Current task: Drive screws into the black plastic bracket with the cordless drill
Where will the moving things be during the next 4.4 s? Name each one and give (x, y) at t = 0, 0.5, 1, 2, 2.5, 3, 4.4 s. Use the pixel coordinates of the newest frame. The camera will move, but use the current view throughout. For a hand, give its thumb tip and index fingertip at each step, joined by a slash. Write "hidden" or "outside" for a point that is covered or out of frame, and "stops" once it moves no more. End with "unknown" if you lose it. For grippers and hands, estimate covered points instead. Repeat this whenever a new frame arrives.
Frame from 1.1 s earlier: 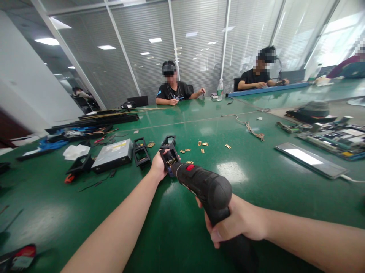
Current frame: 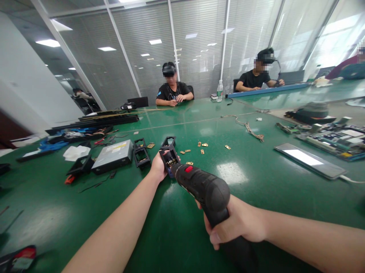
right hand: (213, 252)/(206, 226) (214, 253)/(204, 221) (213, 251)/(207, 227) (213, 251)/(202, 218) stops

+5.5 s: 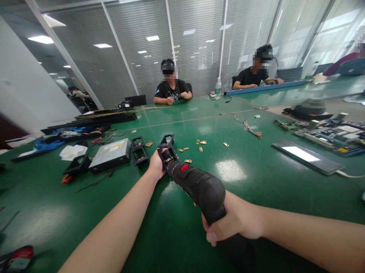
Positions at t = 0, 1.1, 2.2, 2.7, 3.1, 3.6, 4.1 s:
black cordless drill: (202, 191) (201, 192) (202, 192) (202, 191) (201, 189) (202, 187) (196, 198)
right hand: (209, 248)/(197, 218) (210, 253)/(193, 215) (208, 251)/(195, 215) (208, 250)/(200, 223) (210, 249)/(200, 219) (210, 249)/(200, 217) (211, 263)/(192, 221)

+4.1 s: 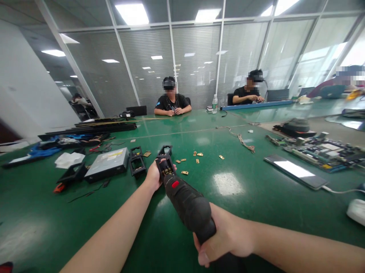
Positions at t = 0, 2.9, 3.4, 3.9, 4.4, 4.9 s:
black cordless drill: (192, 210) (199, 203) (198, 205) (196, 203) (192, 206) (196, 208)
left hand: (165, 160)/(170, 160) (134, 131)/(147, 131) (165, 157)/(170, 158) (163, 160)/(169, 160) stops
right hand: outside/(187, 234) (204, 267)/(189, 227) (201, 270)/(193, 232) (202, 264)/(191, 220) (201, 264)/(187, 225) (200, 272)/(195, 235)

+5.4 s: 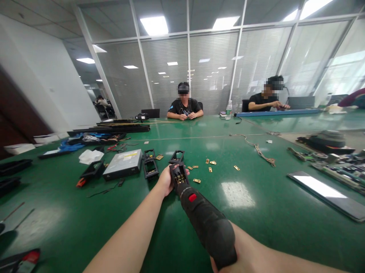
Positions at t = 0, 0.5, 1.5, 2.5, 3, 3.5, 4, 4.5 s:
black cordless drill: (211, 227) (212, 218) (210, 222) (223, 200) (224, 200) (228, 201) (225, 210) (227, 215)
right hand: outside/(199, 247) outside/(207, 245) outside/(210, 187) (217, 231)/(203, 195) (232, 262)/(206, 217) (233, 259)/(212, 223) (232, 267)/(210, 229) (237, 269)/(225, 251)

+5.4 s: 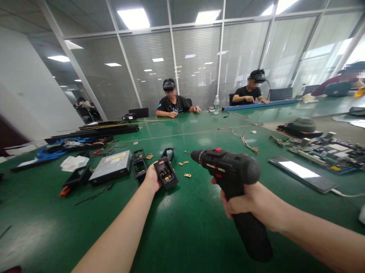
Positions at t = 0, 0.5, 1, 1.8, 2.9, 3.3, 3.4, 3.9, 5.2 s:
black cordless drill: (232, 170) (242, 181) (229, 201) (230, 198) (213, 202) (207, 203) (206, 200) (209, 197) (208, 194)
right hand: (228, 210)/(213, 185) (221, 210)/(216, 193) (210, 237)/(200, 201) (214, 240)/(202, 210) (218, 255)/(218, 242) (215, 256)/(213, 238) (214, 258)/(214, 239) (216, 255)/(210, 227) (215, 253)/(213, 231)

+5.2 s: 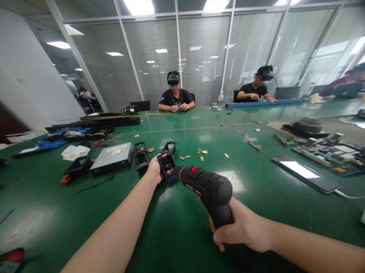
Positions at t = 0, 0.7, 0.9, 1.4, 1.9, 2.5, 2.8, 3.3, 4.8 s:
black cordless drill: (210, 188) (210, 188) (209, 189) (207, 190) (216, 192) (203, 191) (209, 196) (209, 191) (211, 193)
right hand: (215, 245)/(214, 224) (216, 246)/(212, 221) (215, 245)/(208, 214) (214, 237)/(200, 213) (221, 241)/(208, 213) (204, 216)/(201, 209) (219, 241)/(218, 222) (216, 233)/(205, 208) (213, 235)/(199, 209)

